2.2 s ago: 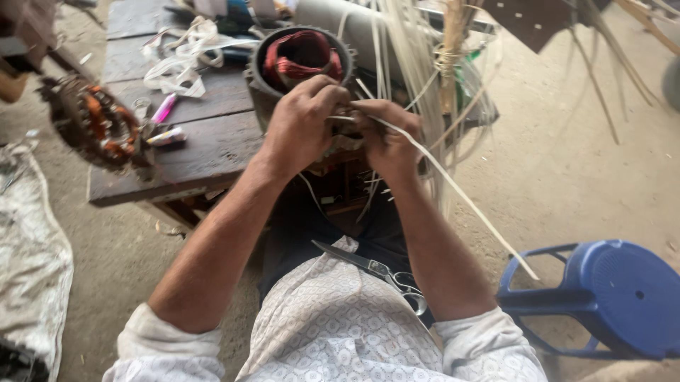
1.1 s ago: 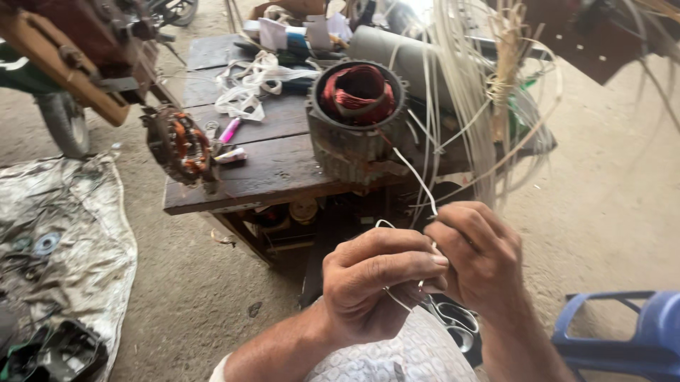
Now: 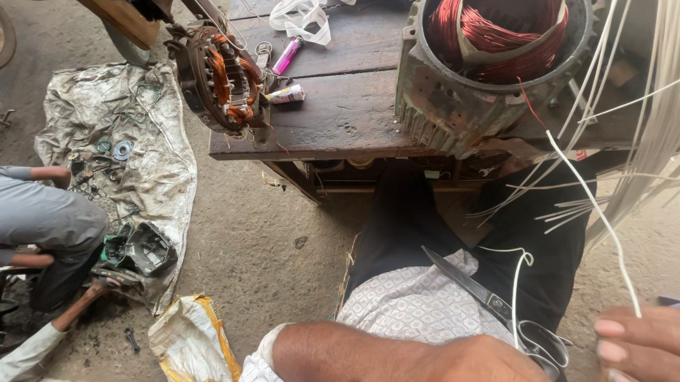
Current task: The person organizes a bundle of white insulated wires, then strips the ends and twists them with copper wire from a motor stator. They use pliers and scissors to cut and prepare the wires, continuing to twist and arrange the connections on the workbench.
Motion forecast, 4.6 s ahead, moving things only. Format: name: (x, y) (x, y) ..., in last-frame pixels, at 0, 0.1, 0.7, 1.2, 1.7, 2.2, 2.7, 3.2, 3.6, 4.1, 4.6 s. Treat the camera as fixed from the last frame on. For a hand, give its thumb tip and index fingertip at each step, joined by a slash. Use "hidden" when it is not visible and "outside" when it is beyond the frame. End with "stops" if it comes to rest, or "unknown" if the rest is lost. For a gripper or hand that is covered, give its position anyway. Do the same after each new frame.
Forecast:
copper lead wire with white sleeve: (608, 225) (610, 224) (590, 221) (572, 210) (568, 233) (583, 192) outside outside outside (608, 124) (646, 107)
thin bent white wire piece: (516, 286) (521, 286) (493, 254) (467, 188) (454, 210) (472, 237) (462, 202) (455, 199) (449, 205) (454, 201) (476, 188)
left hand: outside outside outside (594, 288)/(642, 288) (622, 353)/(663, 332) outside (495, 118)/(532, 43) (495, 114)/(516, 55) (496, 113)/(517, 57) (534, 94)/(530, 77) (535, 89)/(533, 80)
right hand: (599, 351)/(614, 335) (594, 345)/(611, 333) (597, 274)/(618, 270) (553, 182)/(565, 170) (505, 156)/(527, 131) (494, 102)/(499, 88) (526, 94)/(536, 83) (609, 85)/(627, 82) outside (623, 144)/(645, 120) outside/(662, 117)

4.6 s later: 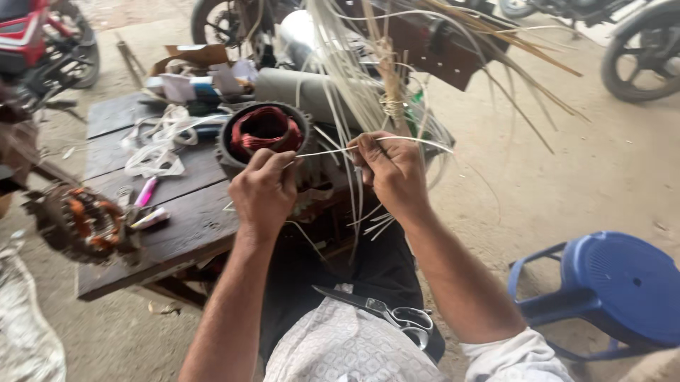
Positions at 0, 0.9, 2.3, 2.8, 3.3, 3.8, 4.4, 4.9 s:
copper lead wire with white sleeve: (345, 150) (336, 161) (326, 121) (279, 111) (141, 199) (315, 160) (302, 143) (302, 143)
thin bent white wire piece: (297, 226) (277, 242) (272, 236) (255, 240) (220, 263) (228, 261) (253, 294) (243, 306)
left hand: (297, 158)/(293, 154) (290, 174)/(267, 146) (302, 131)/(301, 124) (266, 140)/(270, 132) (164, 182)/(164, 173) (196, 235)/(188, 220) (158, 297)/(188, 292) (65, 333)/(107, 316)
right hand: (363, 139)/(352, 152) (518, 208)/(506, 222) (501, 43)/(467, 44) (506, 22)/(441, 54) (272, 167)/(255, 139) (339, 176)/(334, 161) (353, 264)/(347, 246) (327, 279)/(322, 273)

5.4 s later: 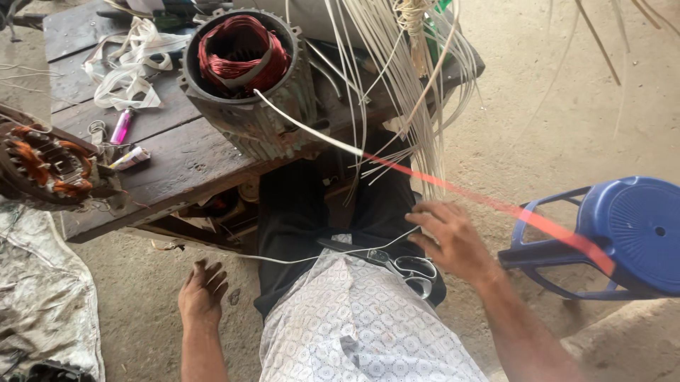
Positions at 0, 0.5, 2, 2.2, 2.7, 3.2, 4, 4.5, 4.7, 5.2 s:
metal scissors: (380, 257) (380, 257) (380, 257) (380, 257) (380, 257) (403, 264) (424, 277) (429, 284) (442, 296) (443, 284)
thin bent white wire piece: (303, 260) (317, 264) stops
straight white insulation sleeve: hidden hidden (434, 153) (451, 182) (393, 188) (357, 217) (330, 218) (329, 215) (322, 219) (345, 217)
left hand: (196, 263)/(205, 259) (285, 213)/(285, 207) (438, 164)/(433, 142) (446, 190)/(454, 179) (402, 217)/(403, 207) (347, 221)/(361, 203) (319, 227)/(320, 211) (315, 226)/(311, 218) (307, 231)/(305, 224) (325, 245)/(322, 220)
right hand: (416, 239)/(414, 221) (416, 290)/(410, 268) (444, 135)/(439, 140) (467, 109)/(463, 114) (472, 67)/(468, 67) (422, 278)/(421, 271) (442, 293)/(437, 291) (449, 312)/(440, 296) (474, 326)/(466, 315) (462, 315)/(471, 296)

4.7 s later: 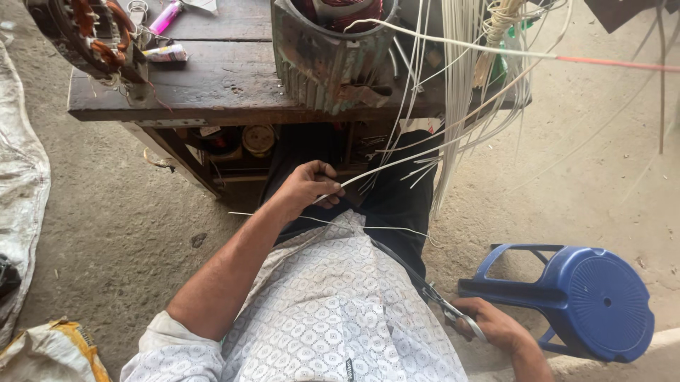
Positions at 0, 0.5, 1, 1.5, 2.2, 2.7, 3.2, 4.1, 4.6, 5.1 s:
metal scissors: (430, 293) (436, 282) (474, 283) (420, 268) (416, 236) (400, 223) (393, 218) (395, 239) (401, 253) (418, 276)
straight white insulation sleeve: (356, 178) (376, 186) (418, 167) (390, 144) (325, 135) (186, 182) (231, 159) (300, 200) (317, 171) (411, 180)
left hand: (338, 184)/(336, 177) (347, 204)/(351, 181) (411, 181)/(408, 174) (399, 138)/(393, 125) (343, 139)/(349, 106) (201, 183)/(214, 163) (262, 169)/(278, 154) (339, 198)/(337, 193) (342, 193)/(351, 185) (414, 205)/(418, 199)
right hand: (455, 327)/(444, 317) (443, 315)/(456, 301) (473, 321)/(474, 309) (431, 291)/(435, 288) (420, 283)/(427, 264) (418, 266)/(421, 237) (406, 253)/(407, 230) (399, 275)/(404, 273) (419, 286)/(418, 264) (403, 201)/(417, 192)

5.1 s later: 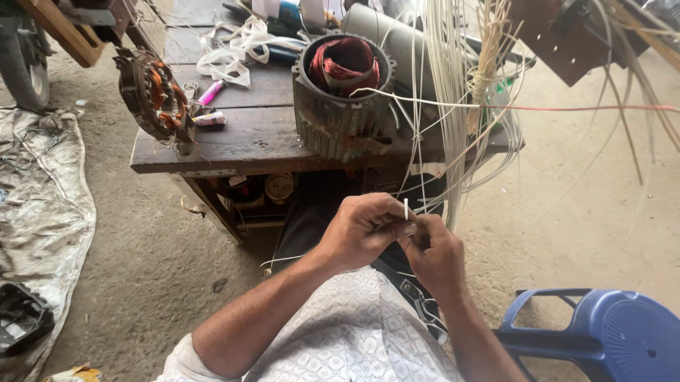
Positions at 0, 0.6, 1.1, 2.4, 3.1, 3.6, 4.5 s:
copper lead wire with white sleeve: (420, 101) (434, 110) (457, 134) (446, 147) (464, 155) (496, 157) (481, 146)
straight white insulation sleeve: (406, 211) (636, 225) outside outside outside outside outside
left hand: (408, 229)/(410, 223) (419, 107)/(430, 88) (516, 190)/(555, 182) (497, 207)/(537, 203) (560, 260)/(591, 248) (585, 286)/(584, 271) (553, 232)/(575, 203)
right hand: (403, 231)/(415, 224) (543, 206)/(538, 188) outside (649, 322)/(655, 307) (646, 309)/(644, 295) (651, 308)/(648, 295) (627, 316)/(629, 300)

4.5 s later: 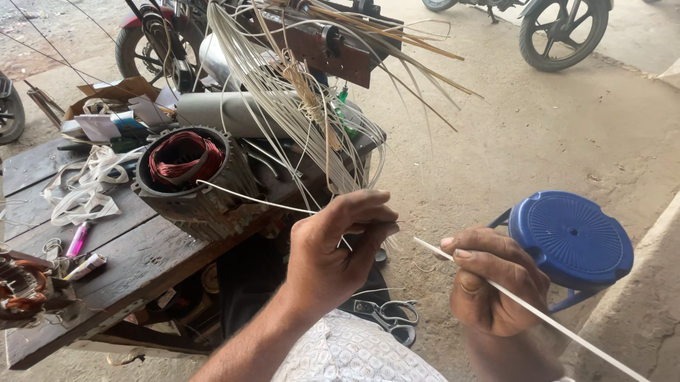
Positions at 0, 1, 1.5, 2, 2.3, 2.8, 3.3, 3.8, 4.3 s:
copper lead wire with white sleeve: (271, 204) (268, 212) (268, 214) (268, 212) (268, 212) (266, 216) (234, 211) (256, 210) (243, 220)
straight white insulation sleeve: (531, 309) (515, 301) (517, 301) (538, 195) (528, 185) (529, 229) (525, 275) (525, 294) (516, 311)
left hand: (390, 227)/(386, 198) (394, 242)/(371, 196) (389, 242)/(367, 198) (388, 239)/(374, 201) (388, 240)/(373, 201) (385, 240)/(372, 199) (332, 222)/(329, 198) (366, 243)/(370, 231) (364, 258)/(362, 248)
right hand: (464, 273)/(465, 254) (443, 258)/(447, 245) (444, 259)/(446, 245) (458, 225)/(444, 222) (458, 218)/(445, 216) (438, 237)/(429, 229) (409, 242)/(411, 230) (434, 261)/(437, 246) (433, 273)/(439, 261)

